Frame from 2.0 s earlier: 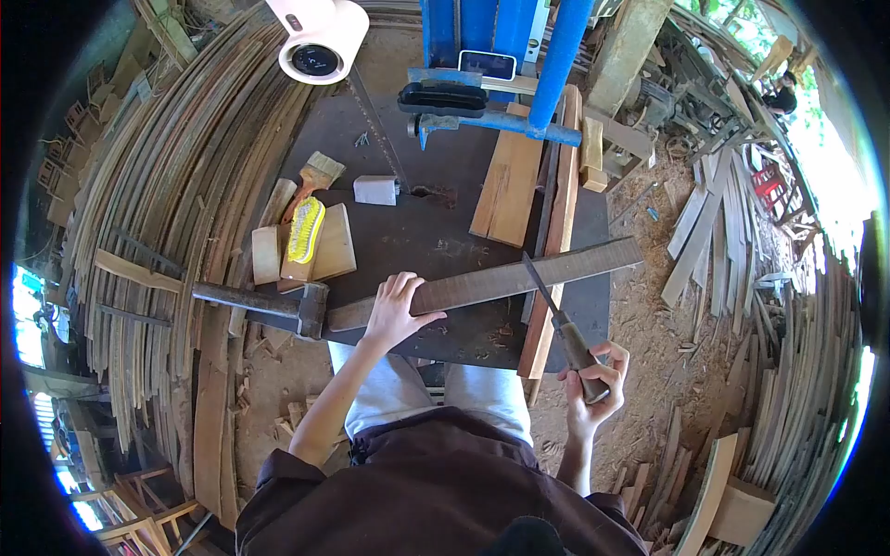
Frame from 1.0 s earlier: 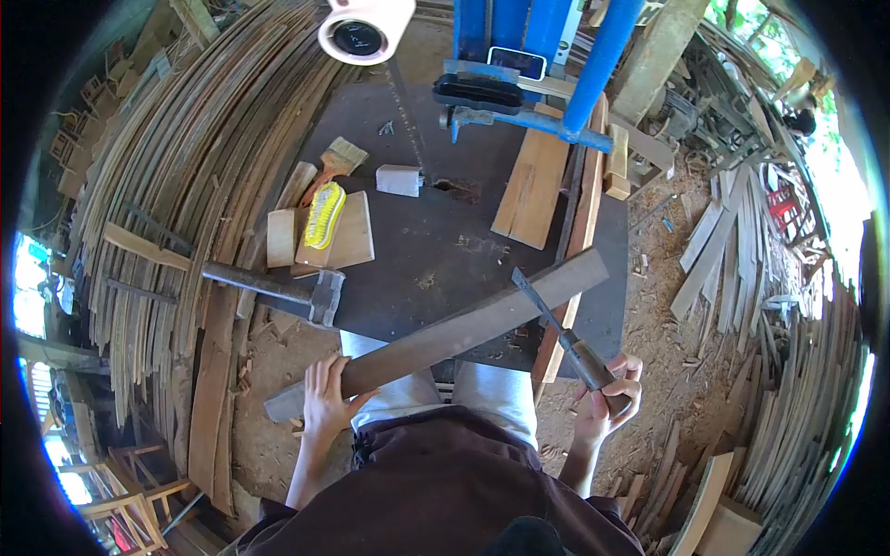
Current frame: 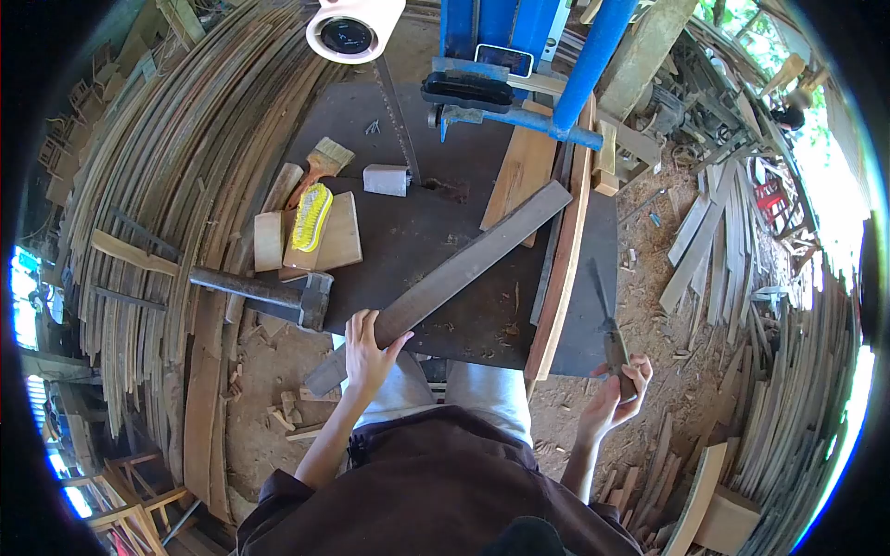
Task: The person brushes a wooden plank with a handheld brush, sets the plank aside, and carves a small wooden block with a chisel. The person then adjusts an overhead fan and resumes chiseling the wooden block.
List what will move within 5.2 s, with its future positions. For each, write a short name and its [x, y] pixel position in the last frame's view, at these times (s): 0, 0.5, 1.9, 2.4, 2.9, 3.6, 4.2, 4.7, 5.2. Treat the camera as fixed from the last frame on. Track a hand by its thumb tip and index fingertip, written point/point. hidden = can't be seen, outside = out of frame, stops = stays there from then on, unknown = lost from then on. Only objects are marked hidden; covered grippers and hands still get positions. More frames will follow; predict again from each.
long dark wooden plank: [442, 282] [443, 275] [442, 297] [431, 302] [443, 296] [447, 293] [446, 294] [439, 300] [446, 296]
wooden-handled chisel: [610, 331] [594, 320] [580, 318] [567, 327] [567, 327] hidden hidden hidden hidden
yellow scrub brush: [311, 217] [311, 217] [311, 217] [311, 217] [335, 214] [452, 297] [440, 290] [498, 270] [386, 310]
left hand: [409, 336]/[375, 313] [408, 325]/[380, 303] [400, 335]/[376, 306] [364, 277]/[331, 251] [336, 235]/[315, 216] [433, 306]/[453, 265] [451, 313]/[431, 282] [506, 293]/[517, 258] [402, 326]/[395, 296]
right hand: [614, 378]/[625, 367] [581, 366]/[579, 357] [568, 356]/[572, 343] [599, 279]/[630, 264] [576, 245]/[609, 222] [580, 247]/[593, 240] stops

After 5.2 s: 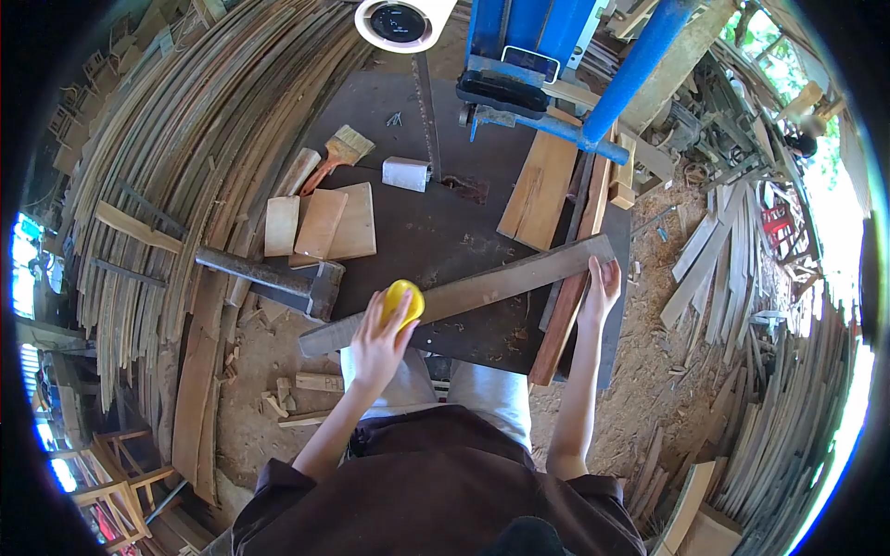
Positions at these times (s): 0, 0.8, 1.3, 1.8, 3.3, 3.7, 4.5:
yellow scrub brush: [399, 306] [512, 262] [383, 303] [512, 269] [313, 350] [287, 342] [405, 311]
left hand: [414, 323]/[410, 293] [523, 282]/[532, 254] [398, 317]/[395, 291] [520, 291]/[528, 264] [326, 367]/[323, 348] [306, 355]/[296, 335] [417, 334]/[422, 310]

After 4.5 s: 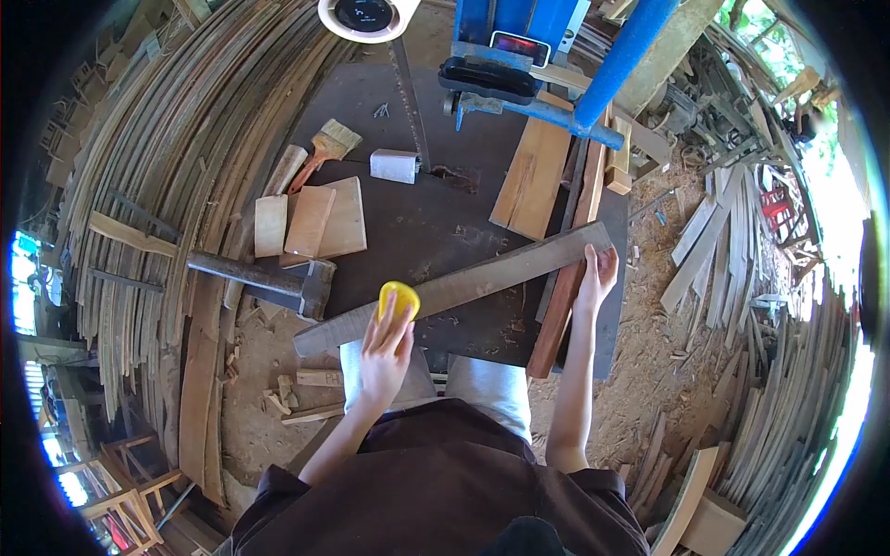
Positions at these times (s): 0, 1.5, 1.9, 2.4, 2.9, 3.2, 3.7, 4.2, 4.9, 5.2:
yellow scrub brush: [396, 307] [312, 324] [480, 269] [337, 335] [277, 358] [285, 334] [302, 328] [302, 326] [303, 324] [313, 321]
left hand: [410, 331]/[413, 306] [326, 341]/[312, 323] [488, 290]/[497, 266] [353, 348]/[346, 327] [272, 355]/[254, 349] [269, 330]/[278, 322] [310, 313]/[295, 308] [313, 314]/[297, 308] [315, 311]/[299, 306] [337, 314]/[292, 307]
right hand: [590, 247]/[606, 240] [589, 244]/[605, 238] [589, 245]/[604, 239] [590, 246]/[607, 240] [589, 245]/[603, 238] [589, 245]/[605, 238] [589, 245]/[605, 238] [589, 246]/[606, 239] [602, 258]/[615, 252] [603, 260]/[613, 251]

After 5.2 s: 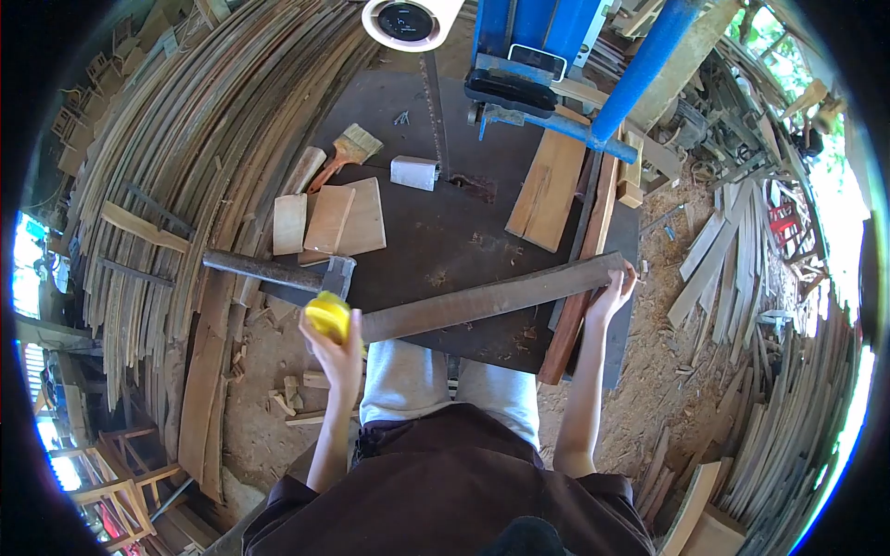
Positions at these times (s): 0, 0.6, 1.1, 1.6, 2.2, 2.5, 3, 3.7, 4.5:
yellow scrub brush: [330, 320] [494, 307] [376, 329] [444, 304] [379, 330] [506, 296] [467, 297] [453, 289] [450, 294]
left hand: [355, 314]/[309, 305] [508, 334]/[508, 285] [384, 350]/[378, 319] [449, 329]/[451, 297] [385, 353]/[384, 328] [504, 317]/[520, 291] [445, 329]/[418, 277] [445, 335]/[430, 291] [442, 333]/[428, 292]
right hand: [614, 271]/[624, 262] [615, 271]/[625, 261] [614, 270]/[623, 261] [615, 270]/[626, 260] [617, 271]/[626, 261] [623, 264]/[642, 257] [464, 317]/[454, 293] [453, 310]/[441, 285] [450, 313]/[433, 290]

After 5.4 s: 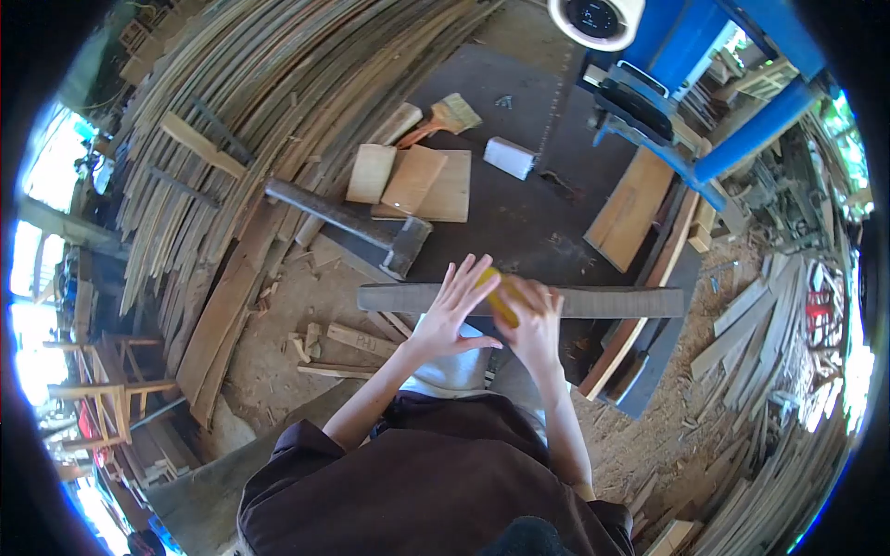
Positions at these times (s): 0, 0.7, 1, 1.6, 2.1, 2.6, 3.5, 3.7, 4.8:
long dark wooden plank: [517, 300] [517, 300] [524, 301] [529, 301] [529, 301] [531, 301] [529, 309] [532, 314] [523, 303]
yellow scrub brush: [496, 296] [536, 304] [403, 310] [486, 291] [369, 309] [449, 301] [351, 319] [351, 315] [414, 285]
left hand: [499, 345]/[497, 274] [531, 330]/[539, 283] [406, 331]/[391, 297] [491, 314]/[507, 279] [387, 316]/[370, 287] [460, 314]/[455, 280] [338, 311]/[349, 312] [337, 313]/[353, 307] [426, 301]/[395, 266]
right hand: [497, 315]/[499, 285] [576, 309]/[581, 281] [576, 307]/[578, 286] [574, 304]/[577, 285] [574, 305]/[577, 285] [573, 303]/[577, 285] [564, 320]/[574, 302] [578, 320]/[583, 311] [553, 339]/[588, 300]

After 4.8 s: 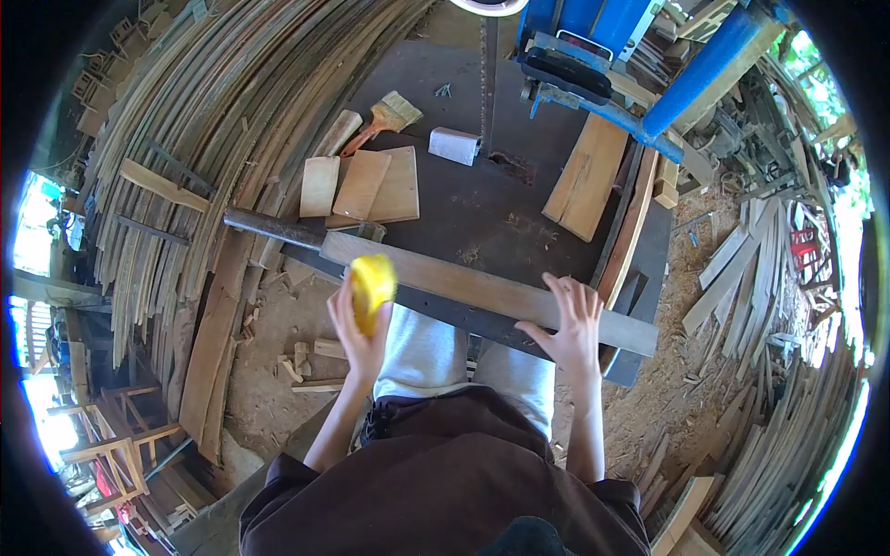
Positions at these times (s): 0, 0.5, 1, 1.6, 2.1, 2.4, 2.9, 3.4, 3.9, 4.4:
long dark wooden plank: [484, 291] [489, 293] [492, 294] [497, 296] stops
yellow scrub brush: [371, 291] [520, 284] [303, 245] [419, 243] [518, 271] [523, 297] [451, 278] [589, 308] [544, 297] [510, 289]
left hand: [387, 304]/[349, 275] [527, 307]/[538, 275] [319, 244]/[293, 223] [430, 259]/[419, 224] [524, 295]/[528, 254] [525, 327]/[541, 295] [450, 305]/[452, 270] [440, 285]/[426, 243] [447, 302]/[428, 247] [447, 301]/[428, 248]
right hand: [522, 321]/[551, 277] [589, 285]/[596, 276] [589, 285]/[595, 277] [589, 285]/[594, 279] [592, 286]/[596, 275] [613, 300]/[615, 288] [485, 330]/[481, 295] [577, 319]/[591, 293] [533, 315]/[543, 283] [502, 306]/[505, 274]

